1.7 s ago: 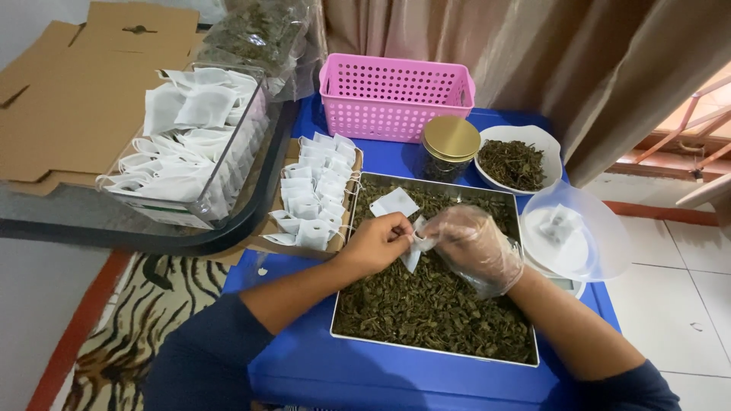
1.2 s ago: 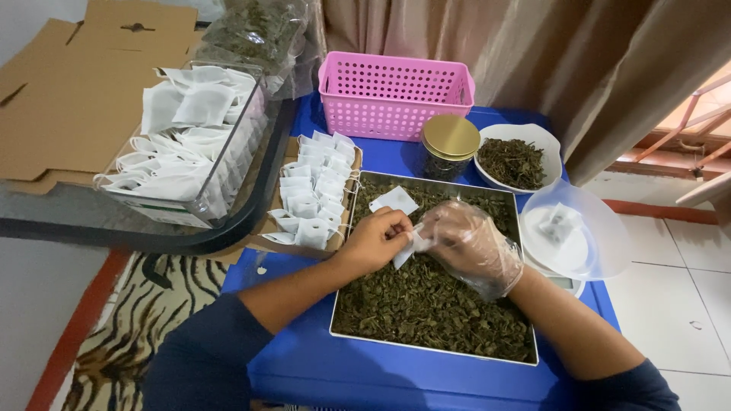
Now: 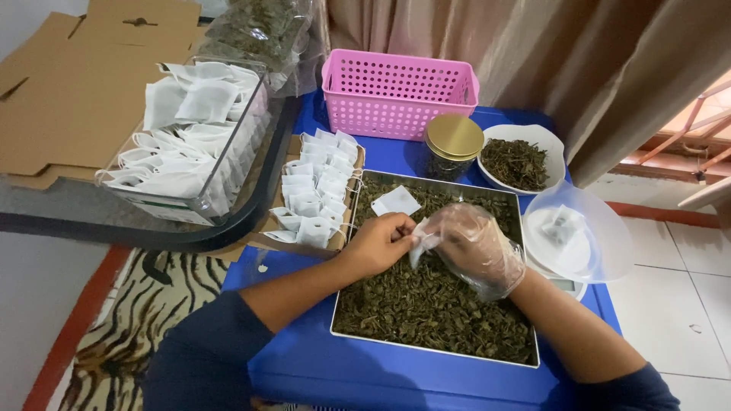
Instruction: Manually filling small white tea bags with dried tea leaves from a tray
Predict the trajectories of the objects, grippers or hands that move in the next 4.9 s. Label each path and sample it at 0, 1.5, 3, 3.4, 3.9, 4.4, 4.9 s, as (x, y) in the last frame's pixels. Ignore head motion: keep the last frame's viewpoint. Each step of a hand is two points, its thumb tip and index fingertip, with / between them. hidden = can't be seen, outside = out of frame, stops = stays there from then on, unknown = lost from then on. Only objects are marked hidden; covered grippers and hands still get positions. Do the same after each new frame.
left hand: (414, 240)/(415, 236) (410, 234)/(415, 216) (527, 410)/outside (427, 221)/(434, 198) (408, 226)/(412, 227) (409, 228)/(412, 228) (412, 232)/(417, 232)
right hand: (430, 232)/(429, 233) (428, 241)/(432, 242) (429, 241)/(438, 240) (426, 231)/(437, 230) (437, 221)/(441, 216) (448, 213)/(452, 212) (429, 225)/(431, 221)

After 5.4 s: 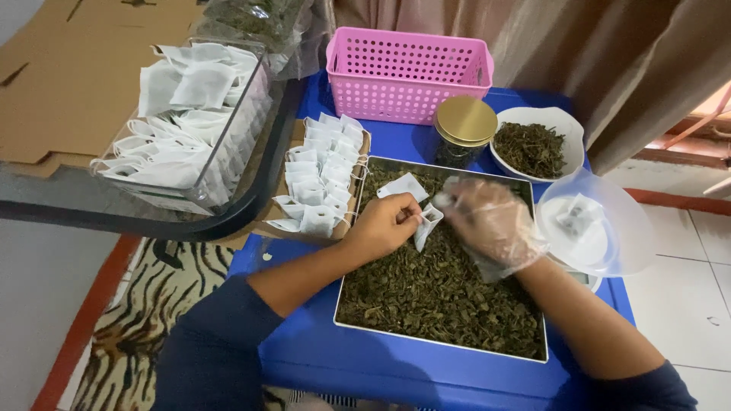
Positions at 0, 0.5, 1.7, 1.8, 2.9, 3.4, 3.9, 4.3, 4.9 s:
right hand: (434, 200)/(450, 204) (447, 203)/(448, 202) (456, 194)/(459, 203) (452, 201)/(455, 208) (432, 214)/(446, 215) (434, 214)/(442, 215) (433, 212)/(434, 213) (438, 214)/(446, 215) (436, 214)/(443, 218)

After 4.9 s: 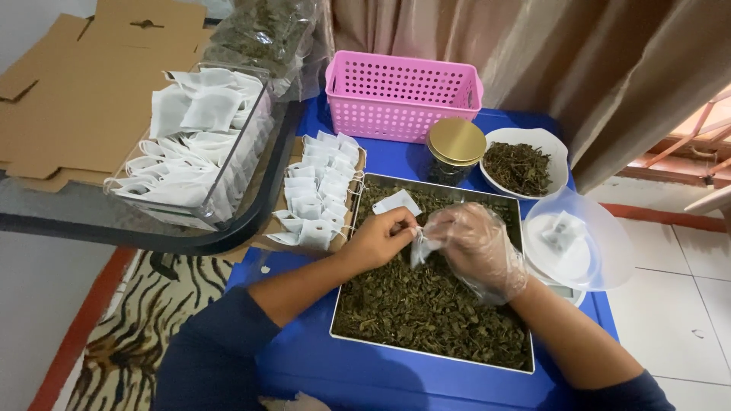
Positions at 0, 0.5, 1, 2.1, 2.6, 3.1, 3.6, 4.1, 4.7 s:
small white tea bag: (419, 248) (411, 248) (427, 243) (457, 221) (559, 235) stops
small white tea bag: (562, 231) (562, 231) (562, 231) (562, 231) (562, 231) (559, 239) (418, 222) (345, 151) (303, 134)
left hand: (410, 232)/(414, 233) (412, 231)/(417, 233) (423, 243)/(419, 226) (410, 229)/(417, 230) (416, 237)/(419, 239) (419, 247)/(426, 248) (424, 248)/(416, 238) (423, 264)/(420, 263) (407, 255)/(399, 255)
right hand: (428, 230)/(434, 234) (427, 240)/(435, 244) (433, 236)/(436, 231) (492, 227)/(474, 222) (601, 202)/(592, 191) (565, 236)/(568, 235) (440, 208)/(445, 228) (369, 160)/(373, 165) (312, 124)/(318, 121)

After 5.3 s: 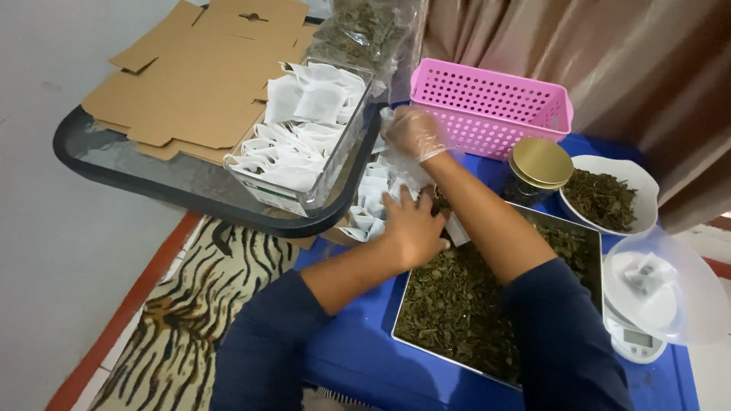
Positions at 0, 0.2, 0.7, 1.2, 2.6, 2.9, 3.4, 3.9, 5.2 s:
small white tea bag: (644, 275) (644, 275) (644, 275) hidden (572, 222) (465, 173) hidden hidden hidden
small white tea bag: (457, 231) (457, 231) (457, 231) (457, 231) (457, 231) (457, 231) (457, 231) (457, 231) (482, 256)
left hand: (448, 243)/(441, 213) (449, 246)/(442, 217) (446, 245)/(429, 222) (448, 244)/(443, 216) (443, 189)/(430, 152) (437, 195)/(423, 168) (433, 207)/(418, 198) (433, 202)/(418, 185) (487, 244)/(483, 240)
right hand: (388, 130)/(394, 127) (385, 142)/(397, 133) (397, 137)/(397, 141) (538, 163)/(562, 169) (603, 205)/(602, 201) (513, 162)/(503, 168) (383, 135)/(388, 131) (390, 147)/(398, 136) (490, 254)/(497, 249)

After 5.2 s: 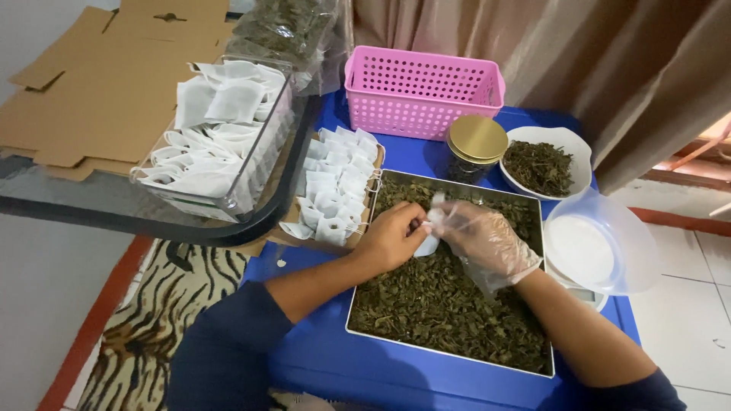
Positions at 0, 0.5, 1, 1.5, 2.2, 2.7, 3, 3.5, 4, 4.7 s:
small white tea bag: (427, 240) (440, 237) (430, 246) (432, 235) (427, 235) (428, 232) (428, 235) (433, 254) (432, 250) (427, 252)
left hand: (426, 228)/(423, 224) (429, 229)/(428, 236) (425, 229)/(428, 239) (422, 222)/(428, 229) (421, 223)/(430, 227) (416, 220)/(420, 225) (417, 218)/(421, 223) (422, 228)/(427, 236) stops
right hand: (435, 237)/(442, 231) (440, 228)/(442, 232) (447, 226)/(445, 232) (444, 217)/(449, 220) (440, 224)/(443, 220) (435, 235)/(437, 227) (454, 208)/(458, 212) (437, 233)/(438, 228) (439, 230)/(449, 235) (438, 228)/(454, 236)

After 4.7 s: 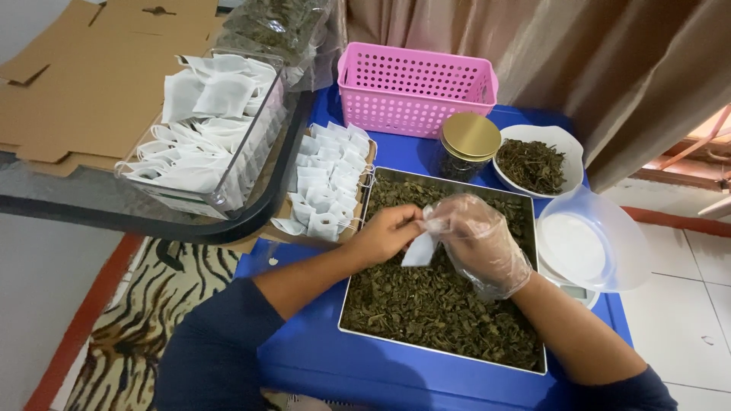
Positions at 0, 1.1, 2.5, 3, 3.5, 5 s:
small white tea bag: (420, 249) (417, 223) (424, 236) (428, 243) (422, 236) (422, 219)
left hand: (421, 222)/(424, 231) (419, 222)/(415, 208) (423, 220)/(425, 224) (426, 227)/(426, 228) (418, 221)/(417, 225) (414, 211)/(414, 211)
right hand: (432, 226)/(447, 233) (428, 225)/(434, 232) (416, 225)/(417, 223) (427, 231)/(434, 239) (435, 222)/(439, 229) (435, 232)/(438, 227)

